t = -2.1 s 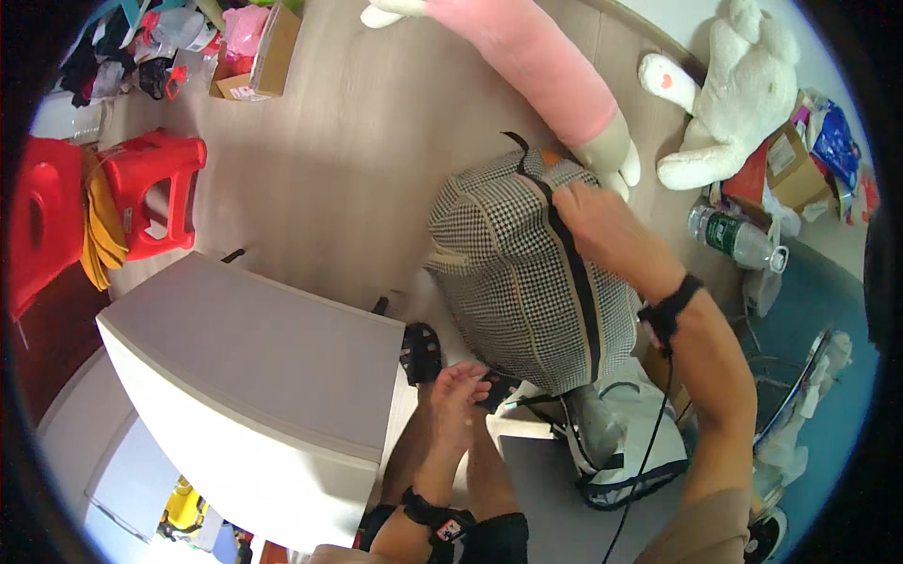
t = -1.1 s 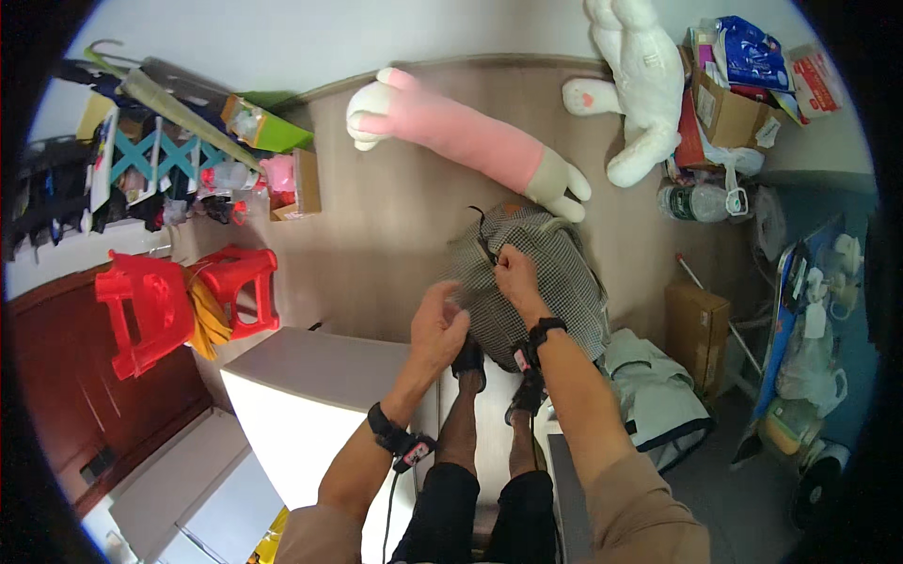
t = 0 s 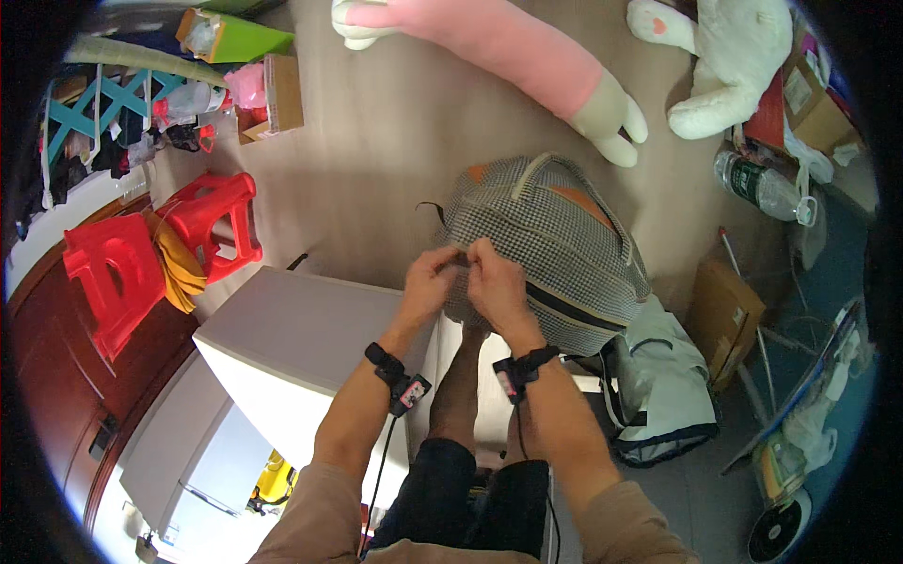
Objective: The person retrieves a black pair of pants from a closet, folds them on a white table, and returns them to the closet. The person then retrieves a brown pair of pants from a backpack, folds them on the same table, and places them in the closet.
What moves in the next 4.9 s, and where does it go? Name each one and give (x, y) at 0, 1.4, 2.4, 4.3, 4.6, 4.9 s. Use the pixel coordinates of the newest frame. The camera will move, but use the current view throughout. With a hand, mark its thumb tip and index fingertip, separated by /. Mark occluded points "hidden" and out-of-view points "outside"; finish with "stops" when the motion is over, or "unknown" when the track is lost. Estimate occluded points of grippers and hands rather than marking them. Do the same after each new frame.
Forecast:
houndstooth backpack: (543, 251) (537, 261) (506, 291) hidden hidden hidden
brown pants: hidden (526, 270) (549, 390) outside outside outside
left hand: (454, 271)/(459, 254) (476, 363)/(467, 345) (495, 445)/(468, 362) outside outside outside
right hand: (478, 259)/(478, 251) (570, 300)/(582, 255) (558, 433)/(571, 393) outside outside outside

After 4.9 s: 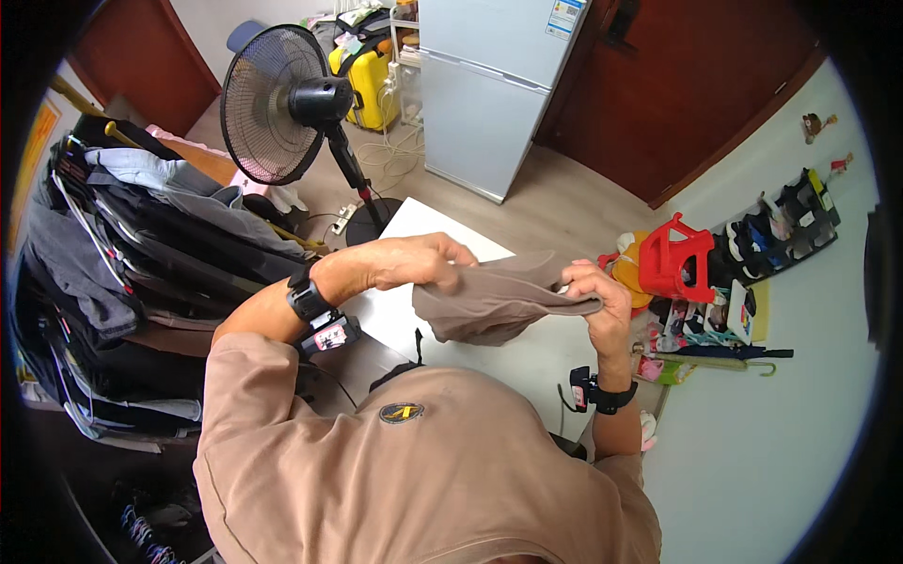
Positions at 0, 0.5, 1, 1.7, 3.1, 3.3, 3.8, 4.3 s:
brown pants: (497, 298) (482, 326) (429, 357) (454, 353) (661, 200) (667, 213) (703, 331) (715, 314)
left hand: (449, 291)/(478, 292) (456, 322)/(436, 353) (405, 368)/(388, 325) (393, 379)/(407, 372) outside outside/(551, 5) (751, 276)/(745, 268) (649, 354)/(667, 346)
right hand: (575, 300)/(574, 300) (589, 399)/(586, 407) (501, 366)/(508, 365) (558, 373)/(557, 361) (854, 253)/(849, 237) (842, 264)/(836, 254) (843, 350)/(845, 337) unknown

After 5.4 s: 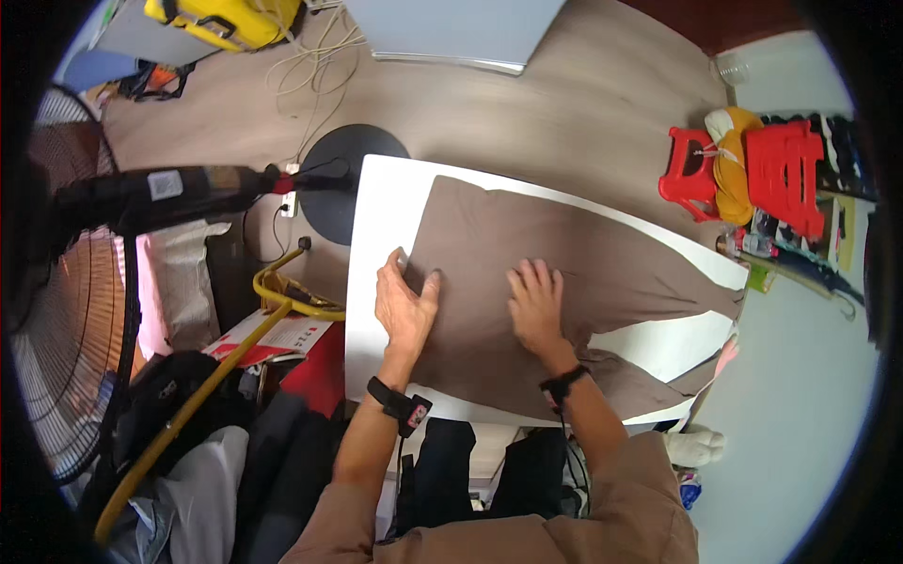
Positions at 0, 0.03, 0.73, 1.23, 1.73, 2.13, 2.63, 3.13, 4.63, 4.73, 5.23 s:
brown pants: (543, 289) (545, 290) (499, 283) (603, 283) (623, 285) (593, 281) (592, 281) (592, 291) (575, 330) (571, 328) (570, 312)
left hand: (429, 285)/(396, 259) (430, 276)/(397, 252) (360, 271)/(330, 253) (525, 266)/(511, 230) (521, 265)/(496, 229) (528, 271)/(505, 231) (529, 284)/(498, 234) (538, 321)/(519, 273) (563, 355)/(558, 321) (561, 352)/(559, 317) (546, 350)/(538, 314)
right hand: (515, 304)/(516, 276) (507, 296)/(507, 268) (535, 313)/(530, 294) (717, 331)/(725, 314) (756, 330)/(759, 324) (719, 293)/(718, 286) (716, 310)/(721, 299) (695, 359)/(704, 343) (694, 383)/(696, 378) (699, 380)/(703, 376) (693, 375)/(708, 364)

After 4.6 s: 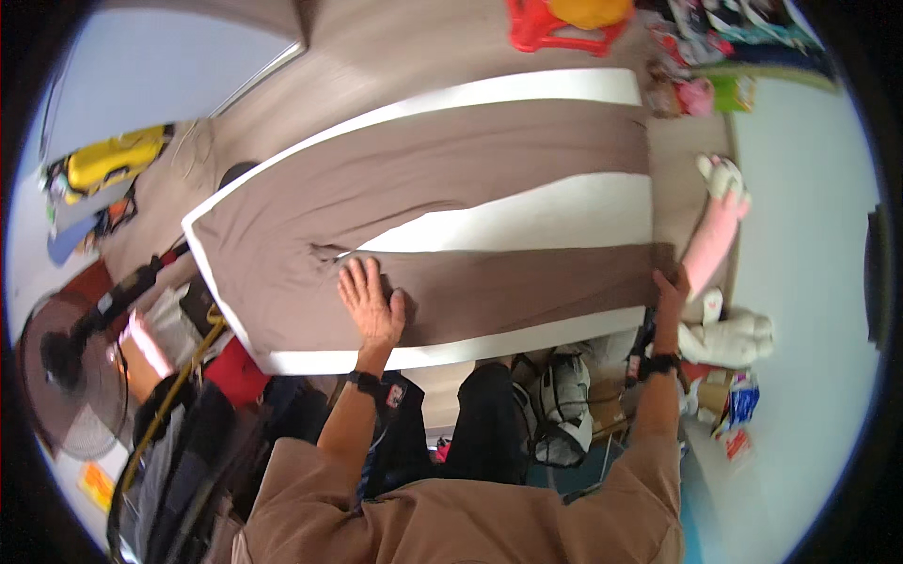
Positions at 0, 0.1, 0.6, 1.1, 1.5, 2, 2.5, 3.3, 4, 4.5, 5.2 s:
brown pants: (402, 261) (395, 261) (364, 250) (343, 249) (341, 241) (336, 242) (340, 240) (352, 238) (395, 239) (400, 233) (392, 230)
left hand: (398, 292)/(369, 261) (398, 289)/(368, 258) (361, 295)/(326, 268) (280, 277)/(251, 258) (281, 280)/(250, 259) (253, 280)/(243, 280) (248, 280)/(248, 286) (252, 275)/(249, 279) (273, 327)/(251, 325) (261, 335)/(273, 334) (234, 358)/(237, 358)
right hand: (657, 271)/(662, 263) (668, 265)/(675, 257) (625, 266)/(647, 243) (416, 230)/(398, 195) (430, 223)/(416, 191) (420, 220)/(407, 187) (430, 217)/(412, 183) (445, 229)/(433, 190) (445, 255)/(434, 223) (663, 278)/(662, 273) (672, 286)/(670, 288)

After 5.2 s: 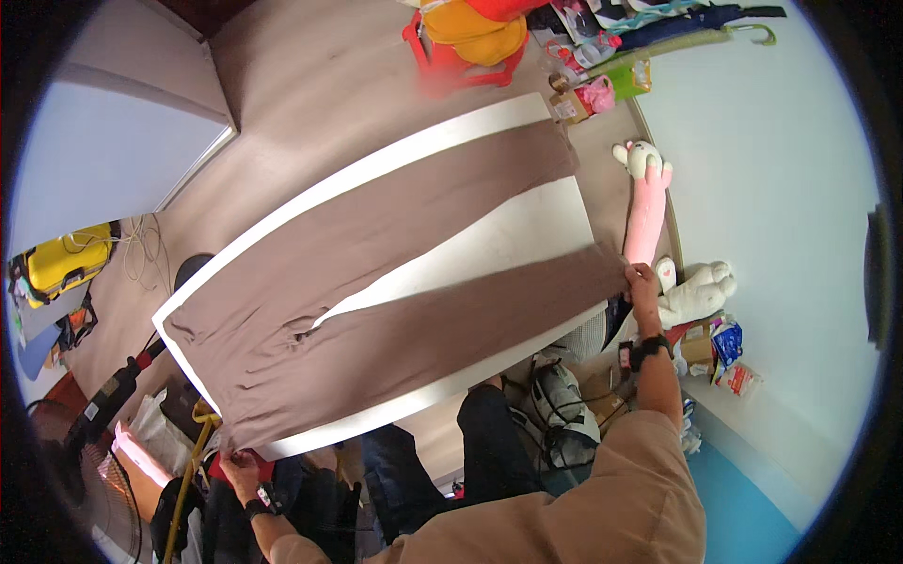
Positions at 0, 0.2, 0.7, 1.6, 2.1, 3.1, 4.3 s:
brown pants: (360, 289) (347, 326) (407, 280) (390, 266) (372, 263) (385, 254) (351, 280)
left hand: (232, 449)/(235, 449) (205, 462)/(204, 465) (204, 381)/(198, 374) (214, 366)/(202, 350) (214, 357)/(207, 340) (217, 350)/(201, 333) (254, 329)/(223, 325)
right hand: (625, 266)/(624, 268) (661, 279)/(659, 270) (600, 122)/(594, 130) (618, 150)/(620, 148) (661, 151)/(664, 134) (597, 145)/(595, 140) (615, 149)/(608, 150)

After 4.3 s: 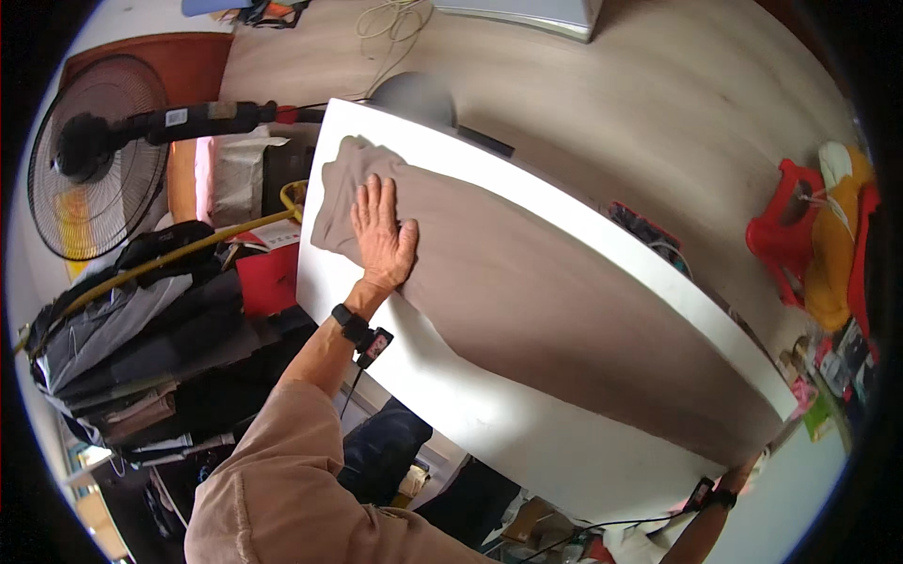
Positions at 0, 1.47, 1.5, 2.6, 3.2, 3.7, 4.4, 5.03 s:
brown pants: (536, 289) (450, 250) (446, 249) (422, 247) (415, 259) (487, 277) (596, 331) (622, 323)
left hand: (411, 221)/(386, 181) (355, 256)/(346, 239) (358, 260)/(350, 237) (353, 272)/(356, 260) (353, 272)/(349, 273) (342, 267)/(335, 258) (470, 312)/(450, 248) (535, 321)/(524, 256)
right hand: (760, 449)/(757, 435) (489, 220)/(493, 162) (446, 195)/(449, 139) (372, 186)/(375, 175) (356, 197)/(362, 185) (326, 205)/(321, 168) (594, 355)/(632, 329) (739, 419)/(720, 398)

